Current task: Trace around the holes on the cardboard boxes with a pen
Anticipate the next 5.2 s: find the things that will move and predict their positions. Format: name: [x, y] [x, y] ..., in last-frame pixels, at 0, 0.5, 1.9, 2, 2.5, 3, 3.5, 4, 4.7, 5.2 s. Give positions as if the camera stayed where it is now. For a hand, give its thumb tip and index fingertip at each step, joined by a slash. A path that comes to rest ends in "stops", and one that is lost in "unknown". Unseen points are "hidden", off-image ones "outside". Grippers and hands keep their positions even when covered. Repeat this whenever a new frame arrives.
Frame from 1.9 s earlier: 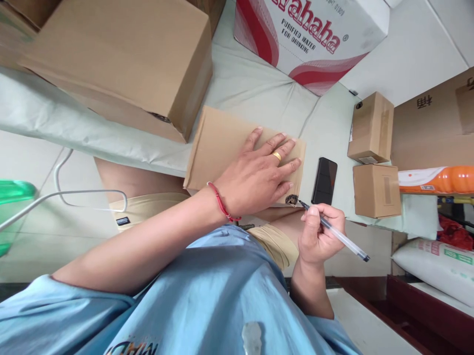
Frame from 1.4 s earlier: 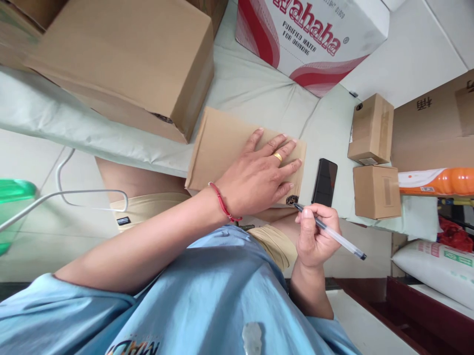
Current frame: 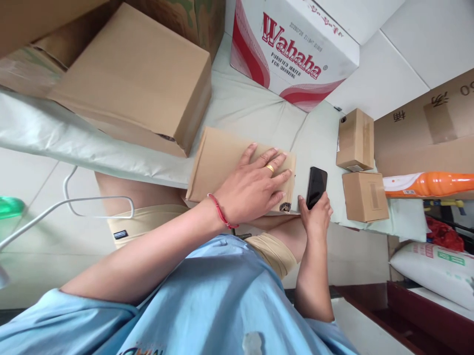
wide flat cardboard box: [238, 170] [238, 170] [238, 170] [238, 170] [238, 170] [238, 170] [238, 170] [238, 170] [248, 185] [244, 192]
black smartphone: [316, 187] [314, 196] [302, 265] [297, 262] [290, 255] [283, 247] [329, 215] [322, 195] [319, 198] [319, 198]
left hand: [283, 190]/[290, 173] [282, 190]/[289, 174] [272, 172]/[276, 168] [271, 173]/[277, 169] [271, 173]/[279, 168] [272, 173]/[279, 168] [274, 175]/[280, 168] [273, 175]/[280, 169] [242, 183]/[245, 167] [218, 189]/[212, 172]
right hand: [301, 196]/[324, 191] [301, 206]/[320, 202] [265, 260]/[307, 245] [261, 258]/[304, 244] [259, 258]/[301, 243] [255, 256]/[296, 238] [306, 223]/[335, 217] [308, 203]/[326, 198] [283, 227]/[268, 215] [276, 222]/[270, 219]

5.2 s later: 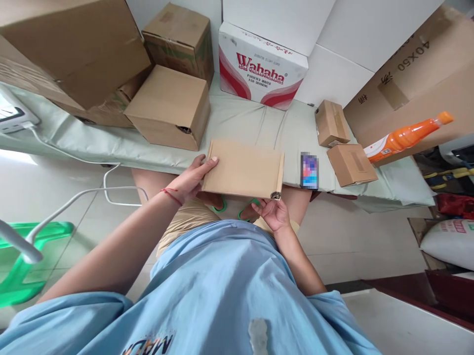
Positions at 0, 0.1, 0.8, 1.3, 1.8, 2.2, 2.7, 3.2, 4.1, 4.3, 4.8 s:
wide flat cardboard box: [243, 169] [242, 170] [164, 76] [133, 79] [137, 82] stops
long narrow taped cardboard box: [332, 124] [332, 124] [332, 124] [332, 124] [332, 124] [332, 124] [342, 114] [353, 104] [262, 171] [268, 173] [261, 161]
left hand: [221, 157]/[216, 154] [219, 164]/[219, 160] [145, 133]/[139, 117] [127, 107]/[118, 122] [206, 172]/[203, 170] [217, 160]/[218, 160] [216, 160]/[214, 160] [216, 161]/[214, 162] [216, 159]/[216, 159] [222, 161]/[222, 160] [253, 200]/[242, 189]
right hand: [274, 191]/[269, 192] [273, 191]/[269, 191] [281, 205]/[275, 204] [279, 205]/[275, 205] [276, 207]/[276, 209] [344, 144]/[355, 137] unknown

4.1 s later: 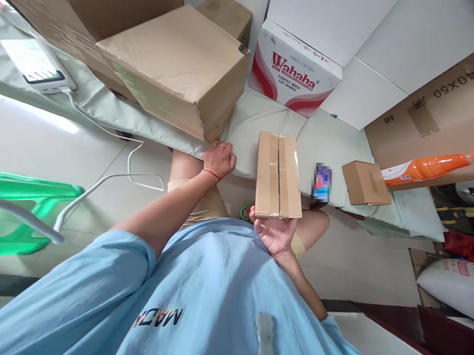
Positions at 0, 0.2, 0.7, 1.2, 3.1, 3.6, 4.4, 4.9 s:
long narrow taped cardboard box: [278, 176] [284, 179] [281, 166] [256, 167] [249, 175] [277, 201] [278, 183] [268, 192]
left hand: [232, 155]/[231, 154] [238, 158]/[238, 157] [264, 203]/[254, 189] [239, 198]/[228, 176] [229, 191]/[244, 207] [238, 205]/[250, 223] [235, 186]/[243, 190] [228, 187]/[240, 194]
right hand: [295, 210]/[265, 198] [296, 213]/[266, 200] [283, 207]/[265, 201] [277, 210]/[269, 209] [270, 229]/[274, 208] [287, 220]/[280, 201] [299, 215]/[291, 211] [303, 247]/[294, 220]

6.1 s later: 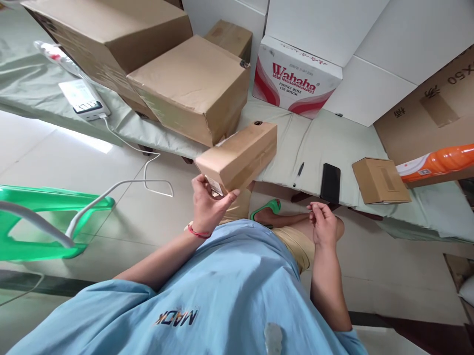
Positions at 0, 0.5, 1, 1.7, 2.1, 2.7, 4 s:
pen: [300, 173] [299, 167] [301, 147] [294, 92] [287, 95] [289, 86] [286, 90]
long narrow taped cardboard box: [238, 158] [258, 160] [284, 167] [280, 157] stops
left hand: [238, 190]/[212, 179] [257, 200]/[241, 174] [274, 210]/[289, 183] [293, 163]/[294, 163] [282, 163]/[295, 155] stops
right hand: [313, 202]/[310, 205] [298, 172]/[303, 166] [321, 161]/[317, 158] [296, 102]/[295, 117] [287, 112]/[285, 115] [292, 120]/[291, 123] [288, 120]/[287, 124]

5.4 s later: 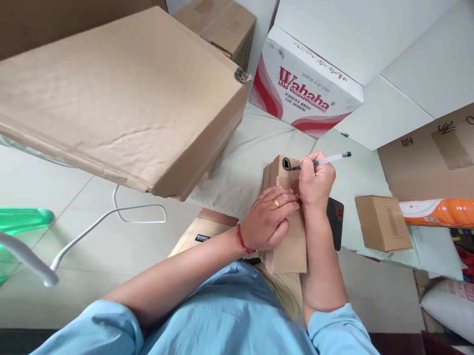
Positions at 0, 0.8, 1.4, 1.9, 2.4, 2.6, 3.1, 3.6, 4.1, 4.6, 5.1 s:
pen: [321, 162] [323, 160] [321, 159] [319, 159] [315, 158] [314, 158] [339, 167] [311, 195] [309, 199] stops
left hand: [286, 220]/[305, 210] [285, 219]/[306, 211] [285, 219]/[305, 211] [285, 220]/[305, 210] [286, 220]/[306, 210] [286, 220]/[305, 210] [285, 220]/[305, 211] [285, 218]/[302, 211] [285, 217]/[303, 210] [287, 217]/[304, 210] [297, 230]/[302, 214]
right hand: [304, 160]/[302, 168] [306, 160]/[304, 166] [305, 159]/[302, 163] [303, 156]/[301, 161] [299, 154]/[298, 159] [298, 154]/[297, 160] [319, 154]/[314, 158] [313, 203]/[311, 189] [320, 224]/[344, 228] [325, 224]/[341, 226] [280, 217]/[315, 202]

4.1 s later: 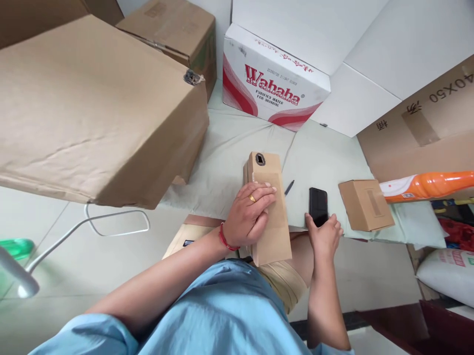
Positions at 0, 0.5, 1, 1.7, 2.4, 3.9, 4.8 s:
black smartphone: [318, 207] [320, 211] [267, 199] [287, 200] [312, 207] stops
long narrow taped cardboard box: [267, 208] [267, 208] [267, 208] [267, 208] [267, 208] [245, 155] [215, 146]
left hand: [263, 211]/[279, 203] [265, 211]/[280, 203] [274, 222]/[281, 206] [268, 215]/[282, 202] [264, 212]/[279, 204] [235, 245]/[229, 265] [229, 224]/[219, 242]
right hand: [307, 214]/[331, 214] [310, 213]/[327, 214] [251, 212]/[286, 194] [270, 209]/[304, 193] [301, 211]/[320, 207] [260, 181]/[253, 179] [364, 222]/[372, 225]

